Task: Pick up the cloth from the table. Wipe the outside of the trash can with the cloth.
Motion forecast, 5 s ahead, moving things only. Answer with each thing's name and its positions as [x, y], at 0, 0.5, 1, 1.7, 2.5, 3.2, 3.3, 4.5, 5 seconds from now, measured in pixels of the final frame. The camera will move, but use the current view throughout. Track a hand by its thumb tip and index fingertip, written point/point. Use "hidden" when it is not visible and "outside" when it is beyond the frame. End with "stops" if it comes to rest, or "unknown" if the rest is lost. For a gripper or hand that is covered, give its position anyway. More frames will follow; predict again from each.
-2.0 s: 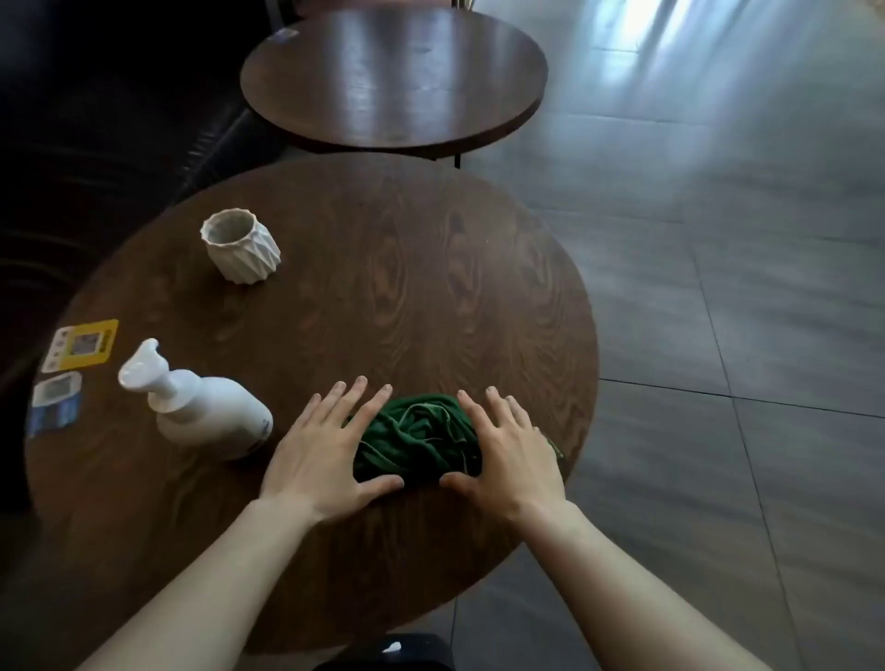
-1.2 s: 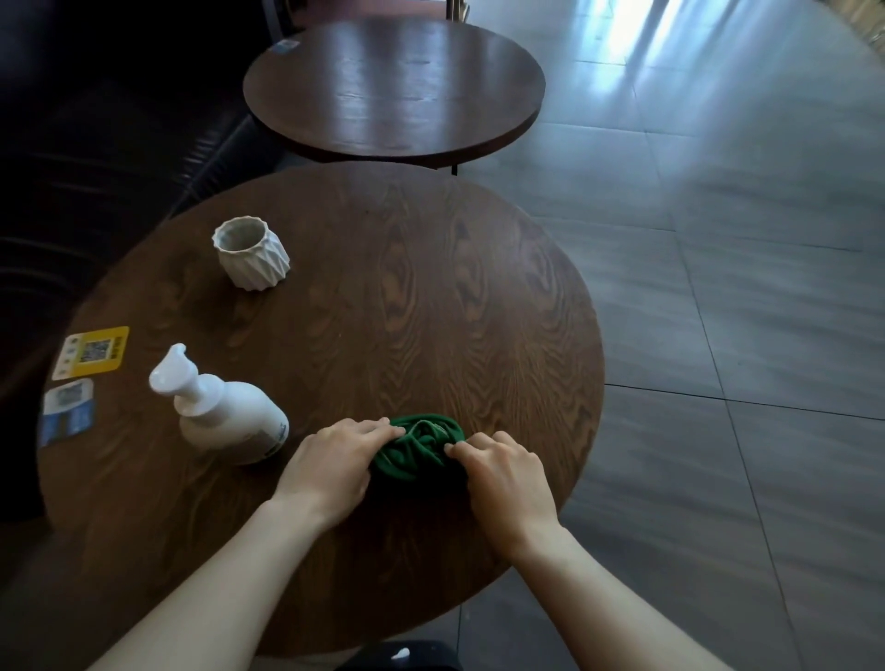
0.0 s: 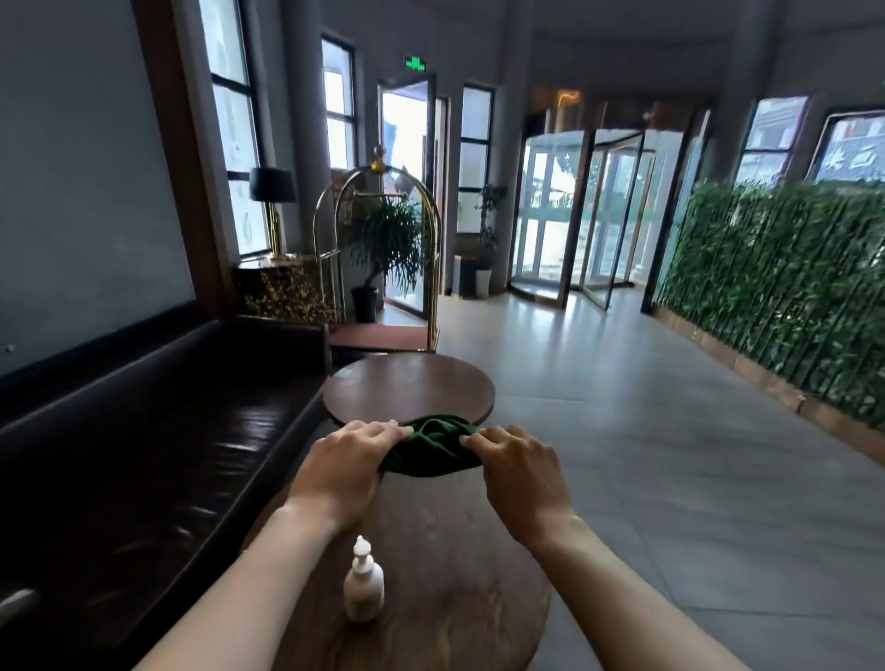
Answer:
green cloth: [431, 445] [466, 488] outside outside outside outside outside outside outside
left hand: [385, 459]/[414, 420] [407, 511]/[439, 452] outside/[519, 636] outside outside outside outside outside outside
right hand: [495, 457]/[460, 433] [546, 487]/[500, 461] outside/[590, 650] outside outside outside outside outside outside

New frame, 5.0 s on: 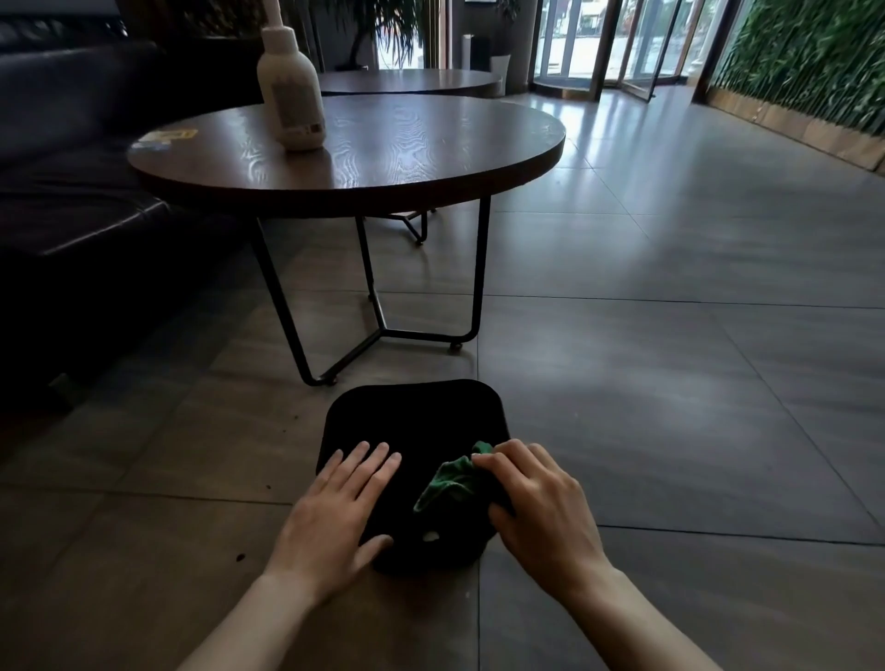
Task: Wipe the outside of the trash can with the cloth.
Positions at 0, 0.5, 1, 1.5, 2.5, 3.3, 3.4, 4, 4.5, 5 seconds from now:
green cloth: [463, 487] [486, 486] [483, 461] [470, 469] [453, 444] [451, 439] [445, 466] [456, 434] [448, 471] [446, 502]
black trash can: [412, 468] [409, 484] [409, 501] [409, 501] [414, 522] [407, 525] stops
left hand: [397, 538]/[399, 453] [383, 539]/[410, 514] [376, 475]/[385, 432] [385, 445]/[385, 437] [391, 535]/[392, 420] [377, 522]/[391, 418] [376, 521]/[392, 418] [367, 523]/[393, 422] [362, 529]/[394, 424] [364, 531]/[395, 423]
right hand: [498, 511]/[478, 466] [519, 503]/[504, 463] [513, 471]/[495, 432] [496, 481]/[482, 443] [478, 454]/[464, 418] [423, 473]/[419, 436] [419, 503]/[412, 466] [447, 463]/[443, 426] [448, 498]/[431, 458] [459, 536]/[442, 507]

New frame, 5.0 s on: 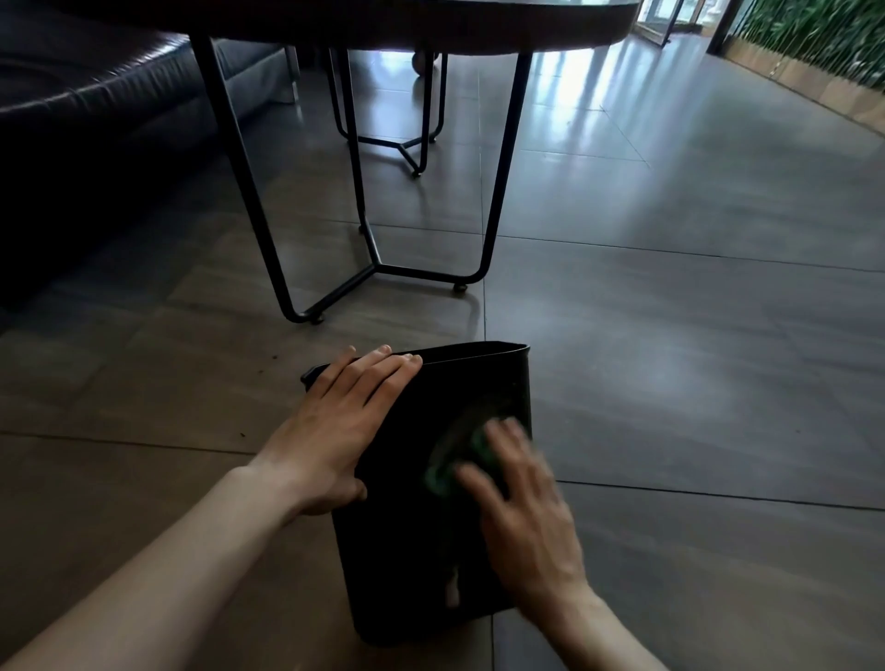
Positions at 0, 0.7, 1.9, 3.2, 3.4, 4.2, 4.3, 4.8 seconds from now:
green cloth: [473, 459] [507, 408] [479, 381] [472, 425] [479, 402] [516, 469] [542, 501] [480, 582]
left hand: [371, 493]/[415, 357] [374, 503]/[415, 360] [386, 501]/[417, 364] [378, 494]/[417, 360] [378, 503]/[414, 360] [381, 518]/[410, 362] stops
right hand: [488, 500]/[469, 466] [499, 442]/[487, 386] [449, 423]/[438, 370] [446, 470]/[426, 415] [451, 444]/[438, 389] [506, 506]/[501, 450] [527, 523]/[538, 473] [477, 583]/[524, 560]

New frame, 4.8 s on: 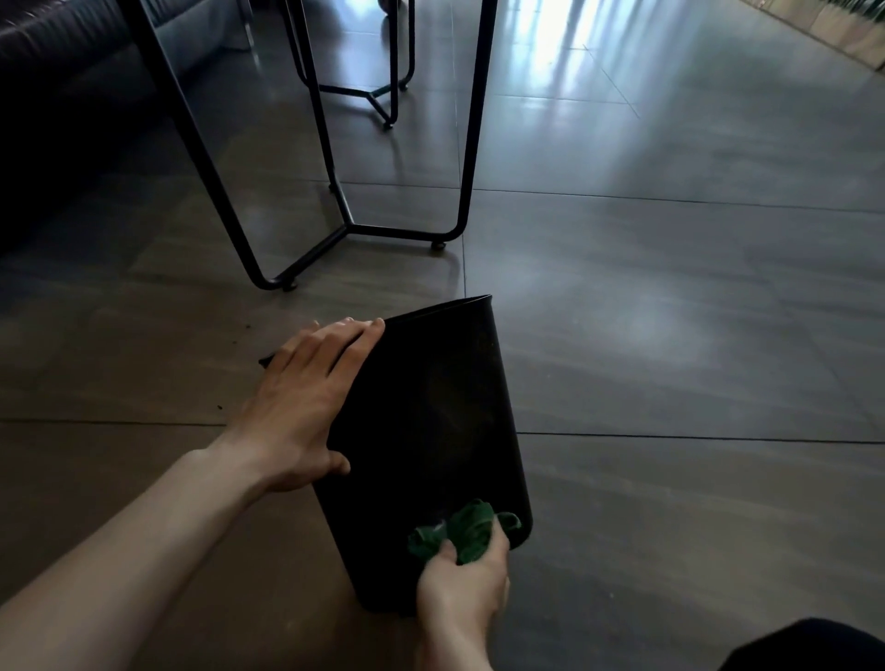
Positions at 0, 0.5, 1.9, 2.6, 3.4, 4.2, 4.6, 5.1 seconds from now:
green cloth: [460, 534] [415, 463] [474, 325] [440, 434] [486, 367] [444, 466] [453, 387] [463, 383]
left hand: [352, 484]/[375, 324] [360, 459]/[379, 325] [354, 486]/[383, 328] [353, 490]/[381, 331] [359, 494]/[381, 330] [353, 496]/[381, 335] [354, 495]/[382, 337] [355, 505]/[382, 339]
right hand: [457, 535]/[503, 511] [389, 521]/[373, 466] [459, 362]/[438, 297] [420, 489]/[387, 453] [469, 407]/[448, 359] [427, 506]/[394, 483] [429, 437]/[404, 398] [443, 429]/[419, 383]

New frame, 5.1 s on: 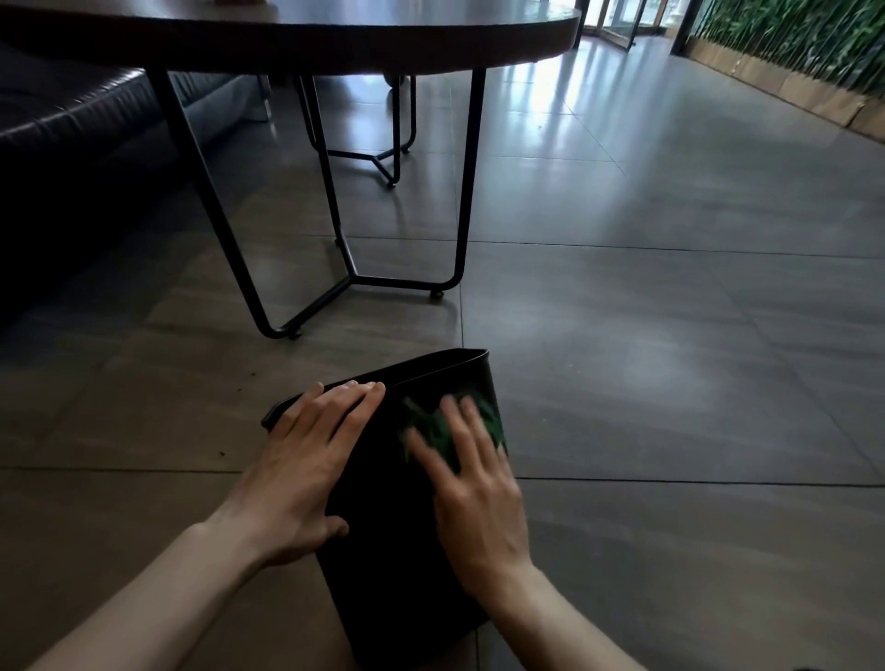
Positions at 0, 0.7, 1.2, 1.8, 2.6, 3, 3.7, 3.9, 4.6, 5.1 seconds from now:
green cloth: [454, 429] [586, 438] [530, 430] [535, 439] [414, 520] [414, 436] [424, 559] [407, 453] [407, 424] [391, 415]
black trash can: [404, 509] [403, 517] [374, 527] [414, 507] [390, 506] [395, 514] [380, 515] stops
left hand: [349, 550]/[377, 388] [310, 543]/[348, 387] [266, 539]/[300, 415] [398, 461]/[420, 359] [342, 429]/[369, 351] [346, 425]/[370, 347] [315, 436]/[344, 363] [311, 436]/[330, 365] [331, 435]/[327, 360] [330, 429]/[328, 356]
right hand: [435, 474]/[412, 429] [571, 429]/[585, 392] [499, 435]/[461, 392] [450, 405]/[467, 377] [395, 580]/[369, 565] [393, 483]/[381, 436] [385, 617]/[365, 616] [399, 489]/[380, 453] [406, 442]/[390, 414] [362, 489]/[365, 422]

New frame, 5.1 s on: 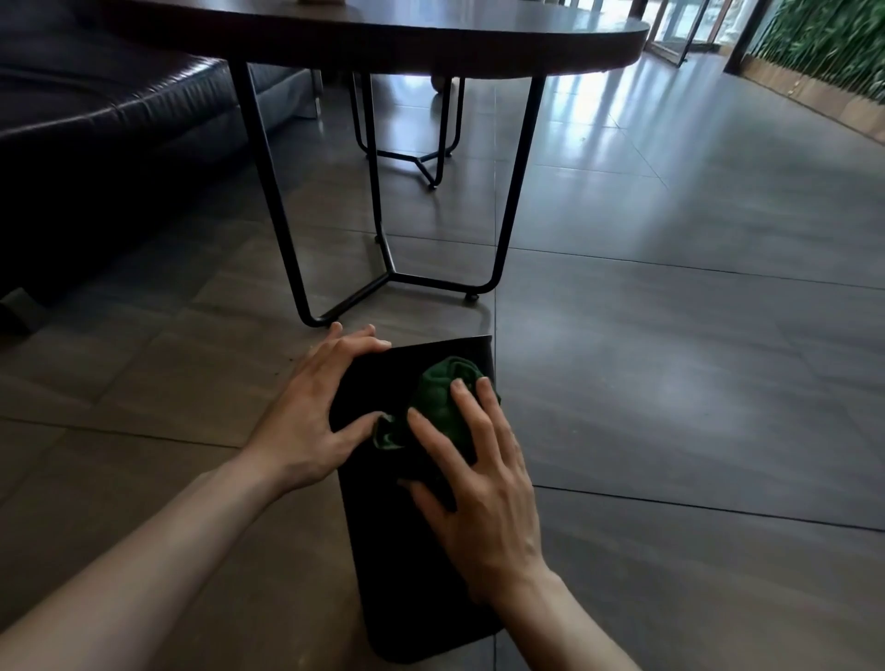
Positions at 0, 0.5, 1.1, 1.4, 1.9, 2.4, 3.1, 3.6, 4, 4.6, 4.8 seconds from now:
green cloth: [440, 407] [463, 384] [462, 349] [494, 538] [489, 456] [469, 452] [453, 549] [478, 526] [462, 476] [614, 399] [554, 413]
black trash can: [422, 498] [420, 497] [422, 495] [422, 489] [418, 489] [421, 492] [424, 485] [424, 486] [423, 492] [405, 504] [395, 501]
left hand: [380, 415]/[384, 345] [381, 419]/[383, 347] [375, 415]/[376, 343] [381, 415]/[381, 344] [379, 418]/[379, 347] [381, 418]/[381, 347] [379, 418]/[379, 347] [383, 416]/[380, 345] [385, 422]/[384, 348] [359, 451]/[381, 377] [319, 452]/[343, 385]
right hand: [407, 476]/[414, 411] [459, 432]/[447, 383] [452, 397]/[442, 346] [491, 568]/[457, 552] [478, 488]/[501, 434] [439, 498]/[437, 443] [413, 603]/[389, 557] [462, 580]/[432, 537] [425, 519]/[399, 482] [582, 335]/[610, 335] [521, 401]/[494, 363]

